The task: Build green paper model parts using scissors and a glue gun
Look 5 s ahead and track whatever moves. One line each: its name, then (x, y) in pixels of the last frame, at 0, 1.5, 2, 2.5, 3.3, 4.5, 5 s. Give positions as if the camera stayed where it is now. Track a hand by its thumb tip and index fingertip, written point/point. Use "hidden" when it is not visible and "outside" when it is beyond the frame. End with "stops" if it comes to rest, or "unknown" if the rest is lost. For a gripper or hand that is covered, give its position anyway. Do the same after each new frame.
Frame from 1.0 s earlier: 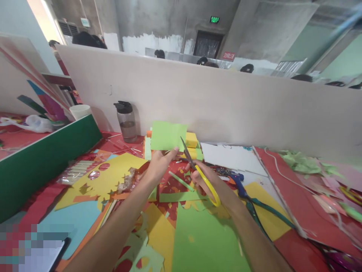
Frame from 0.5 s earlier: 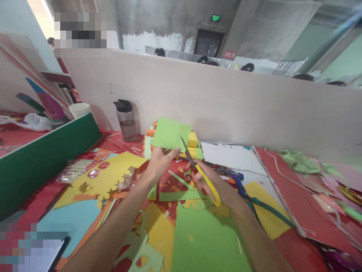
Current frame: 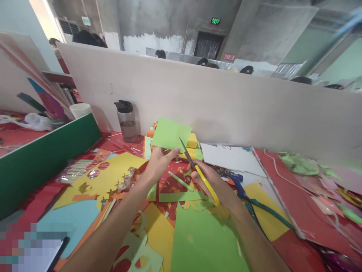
small light green paper sheet: (171, 134) (167, 144) (167, 145) (168, 144) (168, 138) stops
left hand: (181, 147)/(182, 151) (181, 149)/(185, 154) (183, 149)/(187, 156) (186, 150)/(189, 158) (178, 151)/(182, 160) (174, 154)/(173, 159) (175, 153)/(175, 159)

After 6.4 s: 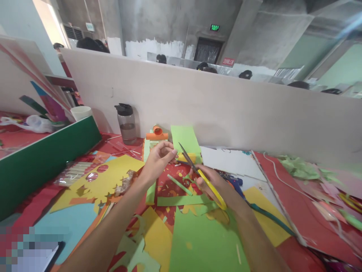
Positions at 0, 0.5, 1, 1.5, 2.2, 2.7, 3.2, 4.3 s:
small light green paper sheet: (185, 141) (188, 143) (189, 143) (189, 143) (188, 142) (175, 137) stops
left hand: (178, 150)/(174, 149) (179, 153)/(175, 148) (179, 153)/(179, 144) (179, 153)/(177, 142) (179, 152)/(175, 144) (183, 153)/(179, 155) (183, 154)/(180, 155) (184, 155)/(179, 159)

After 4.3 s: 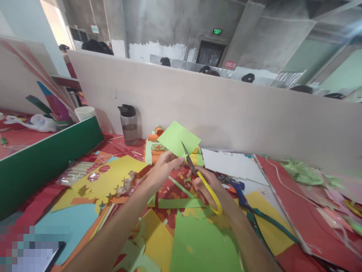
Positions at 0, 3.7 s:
small light green paper sheet: (179, 140) (200, 153)
right hand: (192, 179)/(188, 176) (188, 180)/(188, 167)

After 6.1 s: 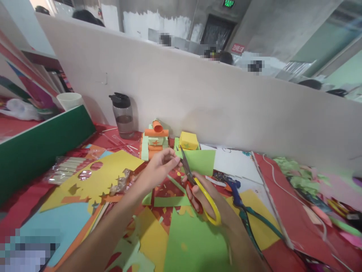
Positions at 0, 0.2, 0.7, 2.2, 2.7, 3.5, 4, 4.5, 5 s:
yellow-handled scissors: (197, 182) (200, 189) hidden hidden hidden (190, 174) stops
small light green paper sheet: (199, 162) (204, 167) (193, 156) (191, 154) (189, 154) (186, 143) (183, 143) (184, 142) (180, 141)
left hand: (182, 158)/(178, 162) (185, 158)/(181, 162) (176, 151)/(170, 156) (173, 152)/(168, 156) (173, 151)/(169, 158) (174, 149)/(174, 164) stops

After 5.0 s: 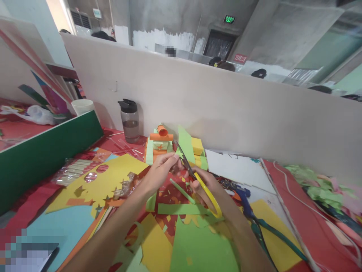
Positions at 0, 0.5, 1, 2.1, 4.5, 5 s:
yellow-handled scissors: (196, 177) (199, 180) (200, 182) hidden (206, 193) (208, 195)
small light green paper sheet: (186, 144) (180, 150) (188, 149) (189, 147) (200, 157) (202, 163)
left hand: (179, 154)/(180, 168) (177, 159)/(175, 174) (177, 160)/(171, 175) (177, 158)/(170, 154) (174, 178)/(186, 165) (179, 177)/(188, 170)
right hand: (189, 181)/(184, 179) (193, 186)/(187, 179) (193, 188)/(190, 187) unknown

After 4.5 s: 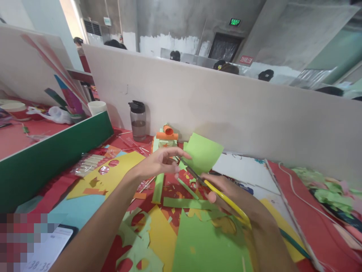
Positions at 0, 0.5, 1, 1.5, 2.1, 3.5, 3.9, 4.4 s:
yellow-handled scissors: (208, 185) (210, 187) (210, 187) (210, 186) (236, 166) (203, 169) (208, 166) (213, 164)
small light green paper sheet: (203, 153) (205, 158) (204, 157) (204, 156) (192, 161) hidden hidden hidden
tiny green paper cutout: hidden hidden hidden hidden hidden (187, 175) (195, 171) (197, 166)
left hand: (179, 170)/(190, 160) (184, 170)/(192, 165) (184, 171)/(192, 163) (184, 172)/(192, 164) (174, 168)/(181, 162) (185, 177)/(185, 177) (195, 168)/(191, 168) (197, 166)/(193, 170)
right hand: (199, 192)/(203, 195) (199, 193)/(206, 197) (199, 194)/(205, 196) (202, 194)/(206, 196) (224, 171)/(221, 165) (190, 175)/(195, 172) (194, 172)/(199, 168) (197, 168)/(203, 162)

